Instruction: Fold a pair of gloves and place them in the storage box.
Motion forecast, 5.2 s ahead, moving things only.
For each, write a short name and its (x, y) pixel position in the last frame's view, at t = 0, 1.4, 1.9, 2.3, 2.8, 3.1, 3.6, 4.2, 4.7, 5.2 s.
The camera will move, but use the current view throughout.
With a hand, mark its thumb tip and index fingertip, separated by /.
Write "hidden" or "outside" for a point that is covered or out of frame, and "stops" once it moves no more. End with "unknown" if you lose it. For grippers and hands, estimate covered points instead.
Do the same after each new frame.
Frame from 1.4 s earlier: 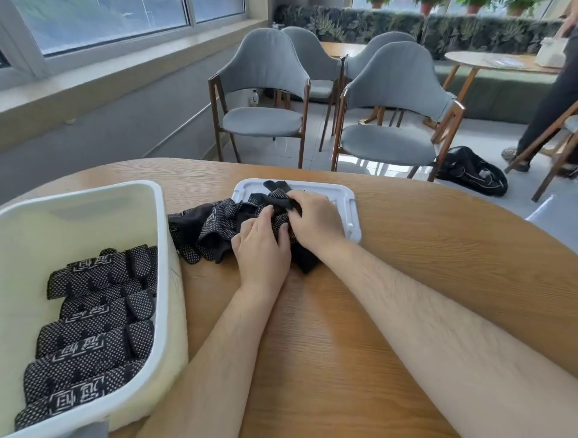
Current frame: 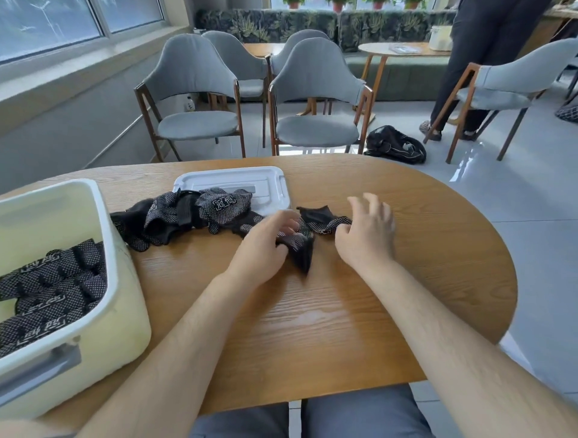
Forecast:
black dotted work glove: (296, 244) (305, 252) (294, 262) (283, 183) (289, 269) (294, 281) (292, 292) stops
black dotted work glove: (323, 219) (317, 241) (317, 241) (317, 241) (317, 241) (317, 241) (356, 223) (362, 222) (352, 206) (348, 205)
left hand: (273, 252)/(298, 222) (294, 245)/(289, 224) (278, 217)/(273, 224) (266, 182)/(268, 177) (279, 321)/(276, 317) (299, 313)/(292, 315) (330, 220)/(333, 201) (323, 205)/(325, 204) (333, 172)/(335, 163) (331, 187)/(325, 146)
right hand: (347, 225)/(348, 202) (290, 248)/(291, 241) (303, 219)/(302, 213) (299, 186)/(292, 176) (305, 308)/(299, 302) (321, 314)/(311, 312) (352, 232)/(351, 221) (378, 236)/(371, 230) (354, 182)/(348, 177) (339, 166)/(328, 167)

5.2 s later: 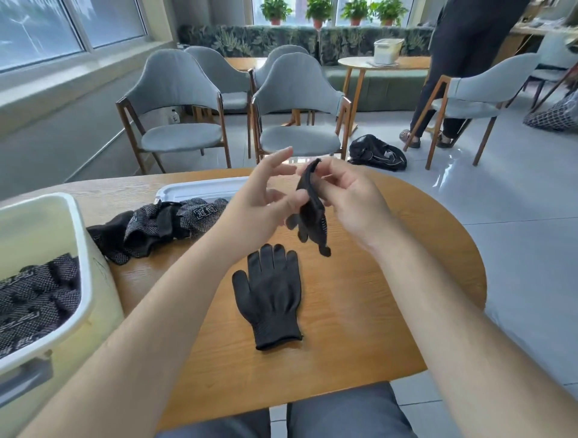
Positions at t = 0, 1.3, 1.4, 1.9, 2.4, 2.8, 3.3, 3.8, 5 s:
black dotted work glove: (270, 294) (270, 294) (270, 294) (270, 294) (270, 294) (278, 336) (271, 272) (275, 238) (264, 225)
black dotted work glove: (312, 210) (256, 232) (257, 194) (264, 291) (256, 306) (256, 307) (255, 282) (262, 235) (249, 218)
left hand: (303, 194)/(297, 155) (249, 187)/(242, 192) (245, 167)/(240, 166) (267, 320)/(261, 312) (270, 347)/(259, 336) (266, 338)/(260, 331) (257, 279)/(237, 276) (257, 204)/(249, 203) (253, 190)/(247, 185)
right hand: (310, 174)/(300, 176) (273, 191)/(273, 194) (275, 167)/(273, 168) (296, 310)/(291, 302) (298, 330)/(292, 325) (296, 341)/(293, 325) (288, 279)/(285, 273) (288, 197)/(293, 181) (289, 198)/(300, 194)

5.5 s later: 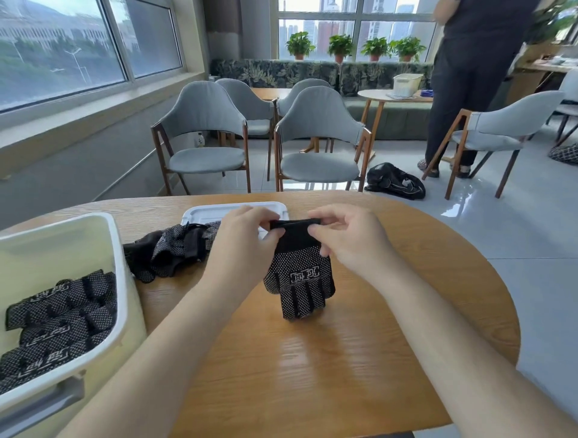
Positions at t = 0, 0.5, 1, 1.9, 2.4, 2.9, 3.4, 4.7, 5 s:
black dotted work glove: (300, 266) (299, 267) (304, 313) (297, 321) (295, 319) (300, 318) (302, 315) (308, 312) (309, 310)
black dotted work glove: (300, 266) (299, 264) (304, 305) (302, 307) (300, 307) (301, 310) (304, 310) (308, 309) (308, 309)
left hand: (280, 226)/(278, 212) (277, 292)/(283, 283) (277, 349)/(287, 345) (270, 305)/(267, 299) (268, 304)/(265, 295) (283, 308)/(272, 296) (291, 318)/(281, 301) (305, 295)/(300, 278) (304, 295)/(301, 278)
right hand: (313, 226)/(308, 212) (315, 294)/(314, 286) (325, 352)/(325, 348) (277, 296)/(280, 296) (278, 297)/(279, 294) (291, 302)/(293, 307) (285, 267)/(286, 267) (309, 261)/(312, 258) (311, 255)/(314, 251)

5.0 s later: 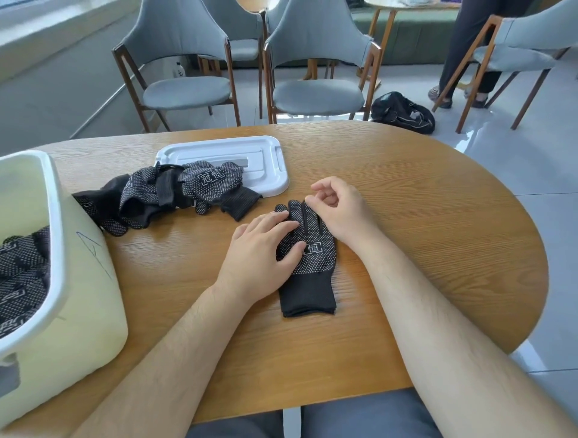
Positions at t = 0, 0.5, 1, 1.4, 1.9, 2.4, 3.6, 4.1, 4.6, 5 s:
black dotted work glove: (306, 260) (308, 261) (308, 262) (307, 262) (300, 256) (301, 250) (300, 241) (305, 250) (306, 251) (305, 236)
black dotted work glove: (306, 256) (308, 257) (308, 257) (307, 257) (300, 251) (301, 245) (300, 237) (305, 248) (306, 249) (305, 236)
left hand: (301, 242)/(297, 223) (314, 260)/(308, 245) (313, 263)/(307, 247) (313, 263)/(307, 247) (312, 334)/(307, 302) (299, 280)/(301, 263) (288, 274)/(289, 256) (289, 252)/(291, 248) (294, 272)/(291, 253) (292, 222)/(288, 219)
right hand: (309, 195)/(311, 191) (324, 210)/(322, 209) (317, 212)/(316, 204) (319, 211)/(318, 202) (315, 289)/(299, 271) (310, 305)/(309, 267) (322, 267)/(312, 253) (325, 252)/(318, 248) (329, 264)/(320, 241) (327, 216)/(335, 219)

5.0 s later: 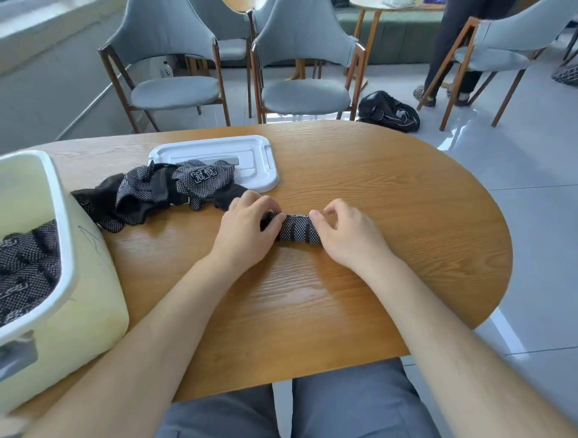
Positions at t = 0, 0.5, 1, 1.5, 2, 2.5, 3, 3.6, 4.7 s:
black dotted work glove: (294, 228) (285, 217) (285, 202) (185, 157) outside (0, 270) outside stops
black dotted work glove: (294, 228) (285, 217) (285, 202) (185, 157) outside (0, 270) outside stops
left hand: (282, 216)/(278, 214) (269, 217)/(247, 210) (281, 195)/(281, 187) (162, 142)/(171, 134) outside outside outside (39, 152)/(43, 157) (218, 181)/(220, 172)
right hand: (314, 210)/(322, 213) (307, 207)/(312, 209) (306, 191)/(312, 192) (219, 146)/(209, 131) outside (12, 268)/(30, 246) (13, 260)/(38, 254) (65, 152)/(69, 164) (234, 190)/(233, 174)

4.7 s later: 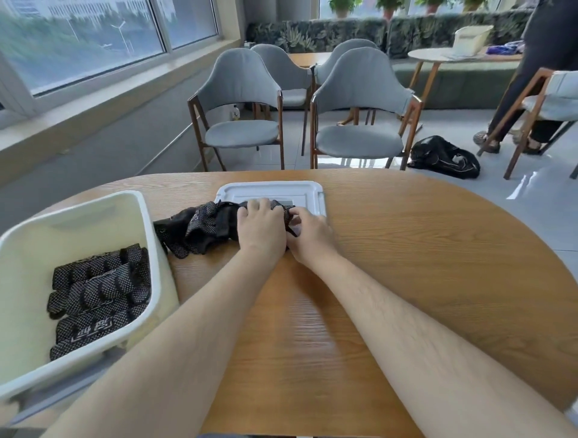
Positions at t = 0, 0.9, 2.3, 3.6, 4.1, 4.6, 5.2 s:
black dotted work glove: (287, 219) (320, 238) (340, 286) (340, 296) stops
black dotted work glove: (257, 212) hidden (282, 249) (302, 219) (336, 228) (341, 247) (354, 207)
left hand: (274, 223)/(275, 214) (316, 229)/(312, 230) (320, 329)/(331, 325) (285, 233)/(299, 237) (327, 201)/(328, 201) (333, 213)/(335, 214) (330, 188)/(327, 186)
right hand: (286, 232)/(287, 217) (325, 230)/(332, 205) (373, 327)/(350, 321) (328, 209)/(319, 211) (354, 218)/(358, 191) (358, 217)/(355, 215) (371, 192)/(365, 184)

